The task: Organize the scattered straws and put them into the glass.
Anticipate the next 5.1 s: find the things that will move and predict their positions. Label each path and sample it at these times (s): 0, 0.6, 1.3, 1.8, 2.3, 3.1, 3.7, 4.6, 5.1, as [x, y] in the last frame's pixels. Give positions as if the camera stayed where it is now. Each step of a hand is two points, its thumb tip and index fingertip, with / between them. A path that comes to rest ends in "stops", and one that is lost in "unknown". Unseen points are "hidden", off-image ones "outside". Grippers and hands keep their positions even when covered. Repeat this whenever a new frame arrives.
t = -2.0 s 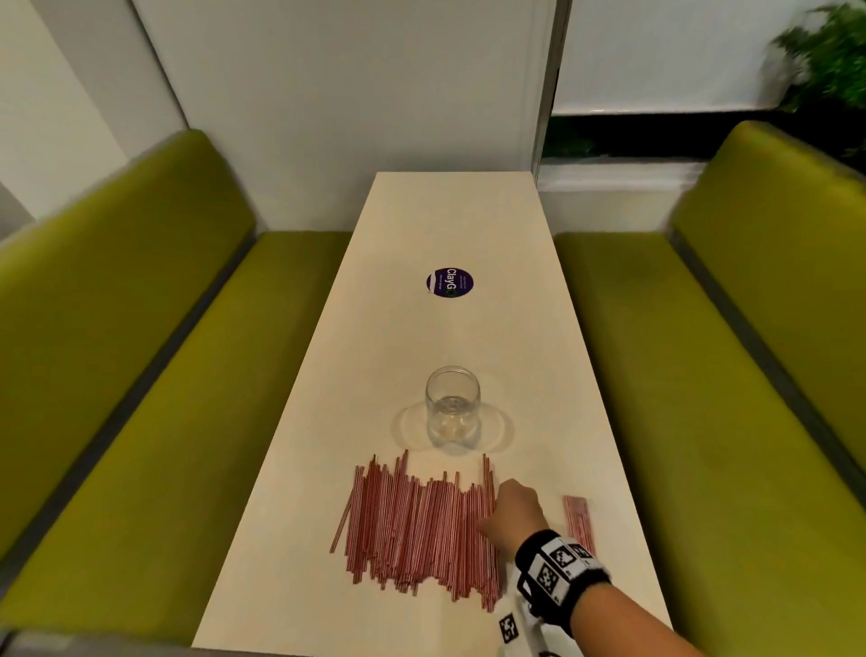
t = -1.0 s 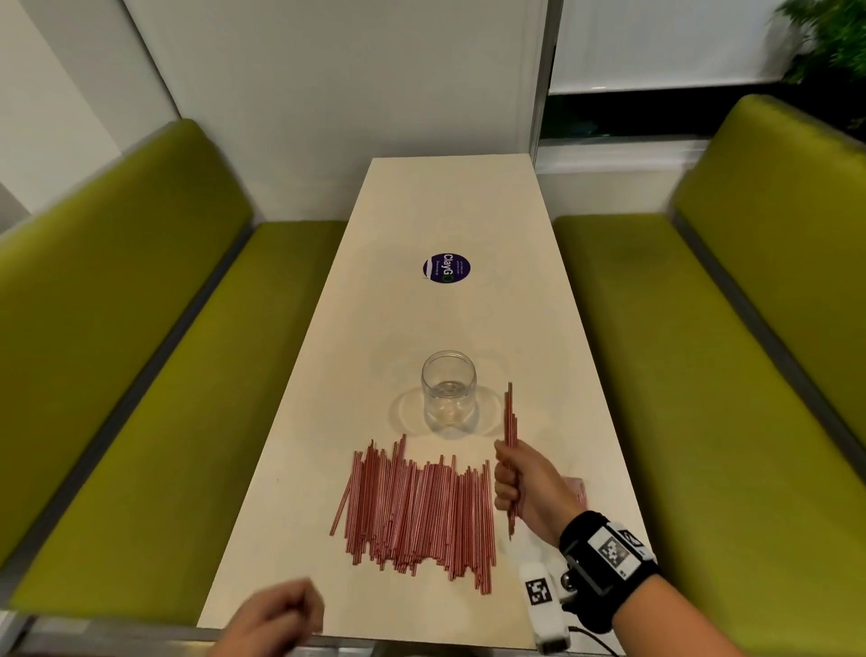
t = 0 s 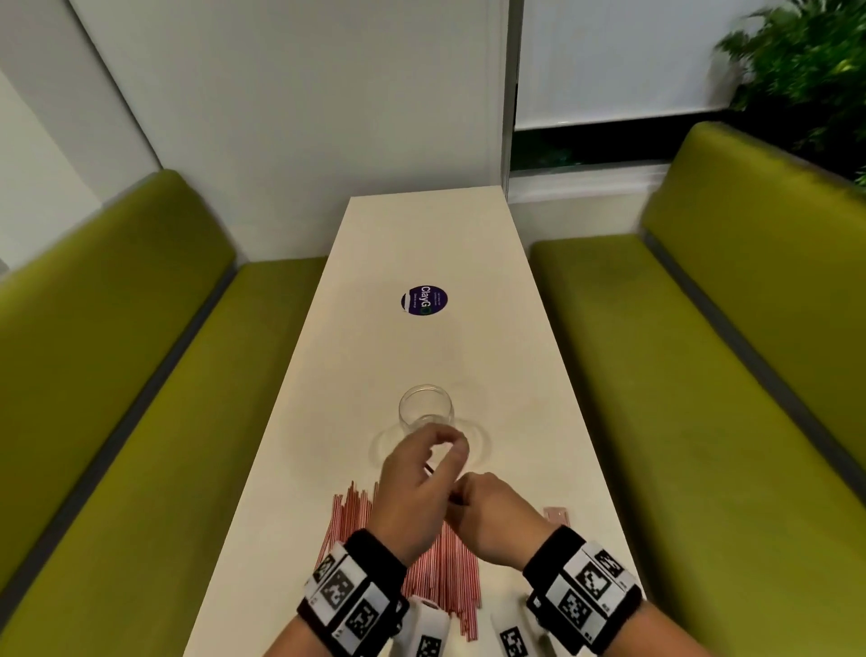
bunch of red striped straws: [441, 482] [436, 482] [408, 382] [427, 417] stops
bunch of red striped straws: hidden hidden hidden hidden hidden [470, 550] [445, 530] [444, 505] [413, 410]
left hand: [453, 440]/[466, 444] [450, 480]/[459, 476] [396, 369]/[404, 371] [426, 395]/[426, 397] [433, 514]/[436, 517] [434, 541]/[440, 550] [437, 490]/[461, 507] [438, 494]/[438, 493] [410, 388]/[412, 392]
right hand: [439, 500]/[463, 527] [436, 498]/[435, 495] [475, 444]/[466, 457] [473, 476]/[471, 485] [459, 551]/[482, 547] [463, 548]/[475, 564] [437, 522]/[435, 541] [449, 490]/[444, 515] [491, 465]/[471, 492]

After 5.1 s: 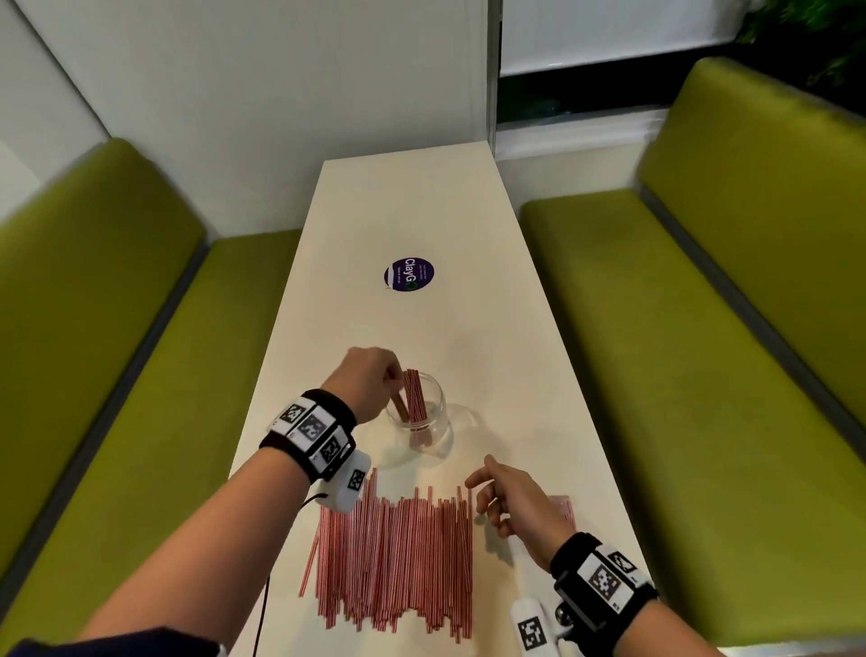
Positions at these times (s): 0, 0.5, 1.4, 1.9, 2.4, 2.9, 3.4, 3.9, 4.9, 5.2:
bunch of red striped straws: hidden hidden [454, 557] [454, 561] [465, 552] [444, 559] [416, 511] [425, 520] [405, 398] hidden
left hand: [394, 380]/[396, 384] [409, 387]/[405, 357] [442, 553]/[444, 545] [439, 553]/[444, 550] [430, 542]/[440, 549] [432, 499]/[460, 509] [395, 479]/[426, 480] [393, 473]/[408, 475] [396, 376]/[395, 377] [415, 391]/[405, 357]
right hand: [487, 460]/[467, 489] [488, 483]/[481, 501] [452, 546]/[464, 542] [448, 544]/[460, 547] [455, 533]/[470, 543] [427, 535]/[414, 543] [431, 507]/[429, 524] [434, 519]/[440, 529] [476, 495]/[471, 494] [478, 501]/[476, 499]

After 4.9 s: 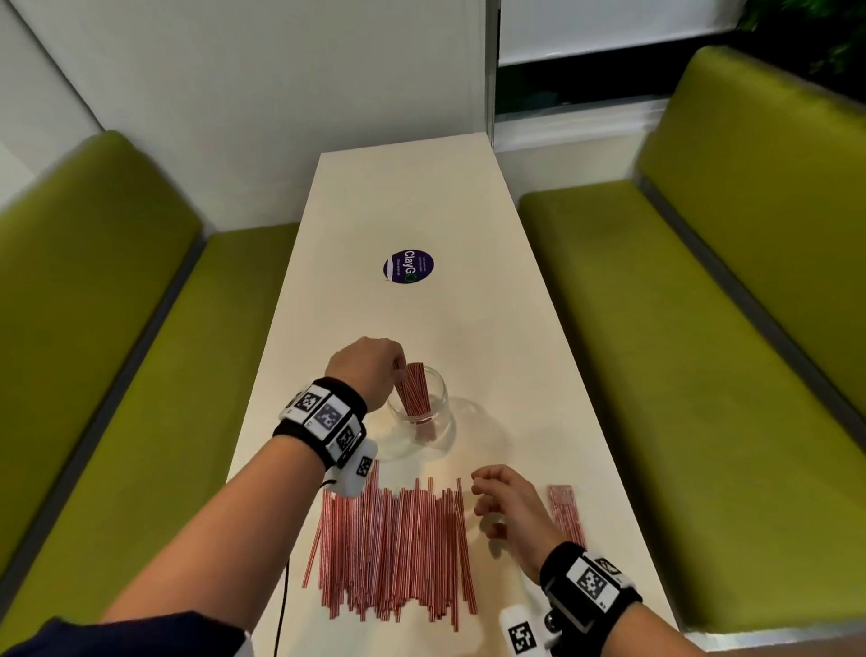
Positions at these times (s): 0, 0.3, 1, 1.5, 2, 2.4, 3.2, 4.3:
bunch of red striped straws: hidden hidden hidden [440, 555] [446, 543] [419, 538] [393, 552] [421, 524]
left hand: [397, 367]/[397, 368] [417, 382]/[406, 348] [419, 511]/[416, 514] [426, 541]/[421, 545] [427, 524]/[433, 550] [430, 498]/[457, 506] [383, 496]/[408, 506] [403, 478]/[435, 485]
right hand: [479, 486]/[474, 484] [481, 491]/[479, 490] [439, 543]/[463, 537] [440, 540]/[449, 545] [440, 523]/[449, 542] [424, 526]/[416, 532] [433, 529]/[453, 534] [413, 506]/[415, 520]

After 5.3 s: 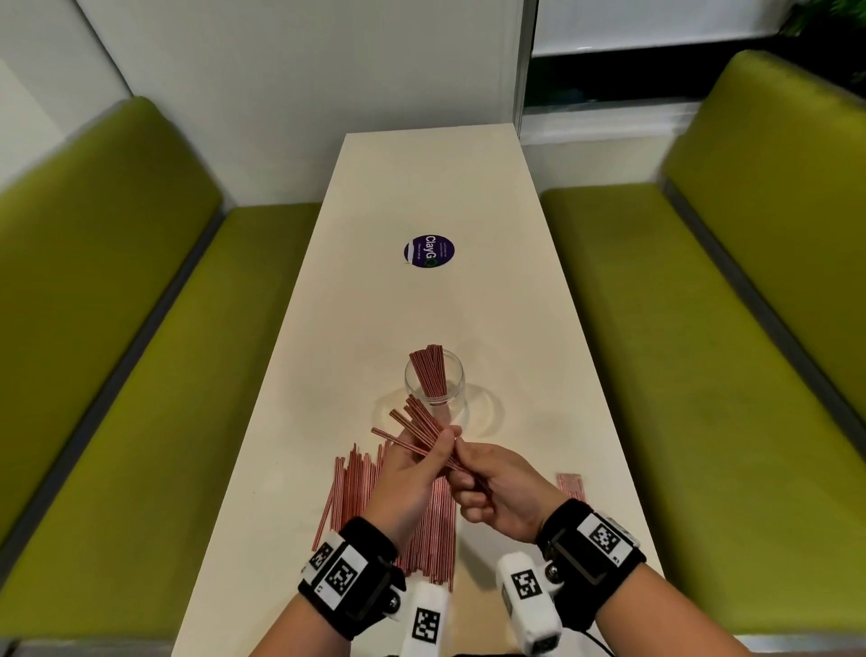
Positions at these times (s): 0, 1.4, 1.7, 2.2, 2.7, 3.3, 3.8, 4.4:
bunch of red striped straws: [429, 439] [425, 364] [433, 369] hidden hidden hidden hidden hidden
left hand: [449, 432]/[458, 432] [412, 345]/[409, 349] [431, 356]/[426, 355] [434, 341]/[431, 329] [443, 369]/[422, 327] [440, 368]/[429, 339] [426, 520]/[419, 482] [429, 541]/[418, 478]
right hand: [455, 436]/[453, 462] [485, 443]/[473, 454] [484, 448]/[472, 457] [494, 452]/[483, 460] [494, 458]/[483, 467] [488, 470]/[486, 482] [441, 518]/[447, 521] [430, 508]/[439, 505]

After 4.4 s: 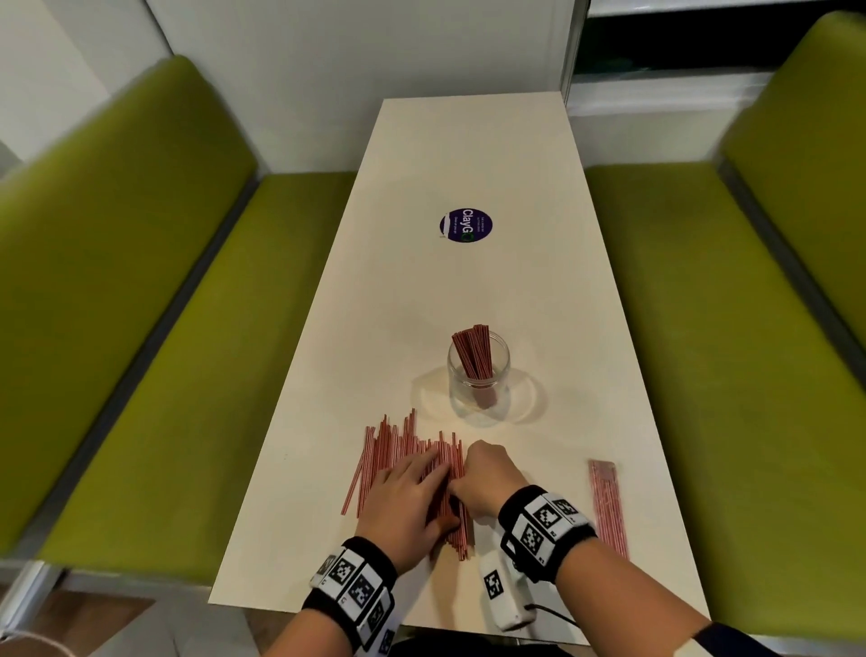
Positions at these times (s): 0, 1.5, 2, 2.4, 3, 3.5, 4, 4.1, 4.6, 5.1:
bunch of red striped straws: [455, 499] [490, 487] [469, 450] [449, 457] [413, 481] [414, 494] [455, 474] [457, 473] [459, 460] [470, 460]
single red striped straw: hidden hidden [495, 527] [484, 495] [471, 454] [466, 467] hidden hidden hidden hidden
left hand: [457, 515]/[448, 454] [471, 431]/[487, 433] [438, 402]/[452, 399] [424, 407]/[439, 406] [386, 431]/[401, 425] [387, 440]/[402, 435] [432, 439]/[457, 435] [433, 440]/[458, 433] [456, 444]/[466, 430] [488, 435]/[486, 435]
right hand: [459, 483]/[468, 481] [481, 465]/[484, 473] [496, 469]/[481, 461] [482, 515]/[490, 512] [460, 471]/[477, 473] [467, 478]/[473, 488] [449, 452]/[442, 443] [449, 451]/[445, 434] [453, 452]/[442, 442] [446, 505]/[450, 487]

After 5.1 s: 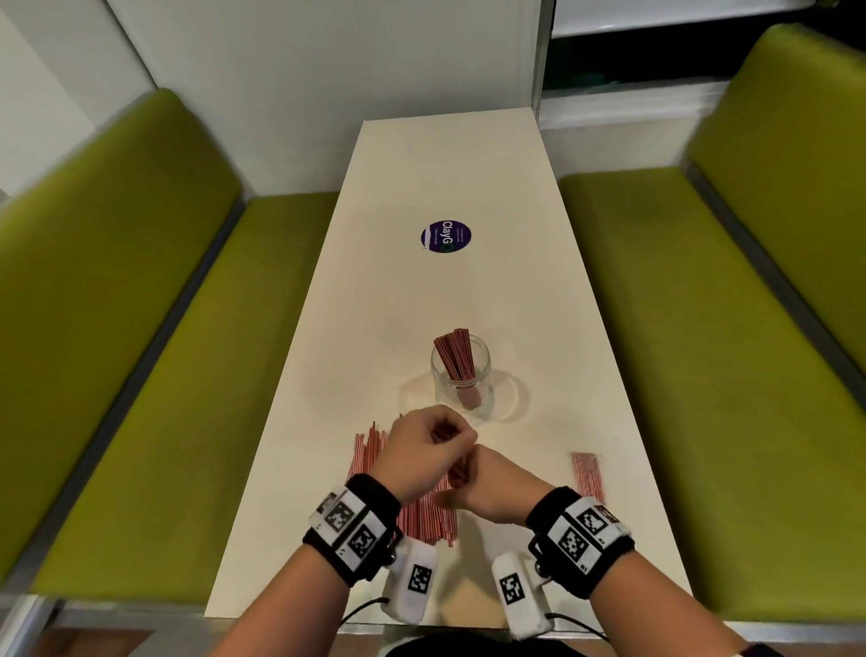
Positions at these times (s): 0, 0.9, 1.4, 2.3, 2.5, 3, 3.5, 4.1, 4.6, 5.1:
bunch of red striped straws: [453, 456] [441, 367] hidden hidden hidden hidden hidden hidden hidden hidden
bunch of red striped straws: hidden hidden hidden hidden hidden [437, 483] [447, 488] [423, 474] [375, 487] [402, 485]
small bunch of red striped straws: hidden hidden hidden hidden hidden hidden hidden hidden [431, 499] [433, 479]
left hand: [469, 431]/[467, 431] [440, 358]/[437, 361] [479, 358]/[472, 356] [415, 403]/[421, 412] [428, 475]/[426, 477] [426, 506]/[431, 482] [427, 482]/[431, 473] [423, 446]/[449, 457] [367, 456]/[386, 468] [398, 455]/[419, 466]
right hand: [433, 502]/[436, 485] [493, 385]/[484, 401] [498, 397]/[494, 410] [466, 474]/[471, 486] [449, 490]/[464, 497] [440, 489]/[443, 484] [443, 482]/[457, 493] [423, 486]/[409, 491] [431, 483]/[444, 481] [424, 464]/[436, 477]

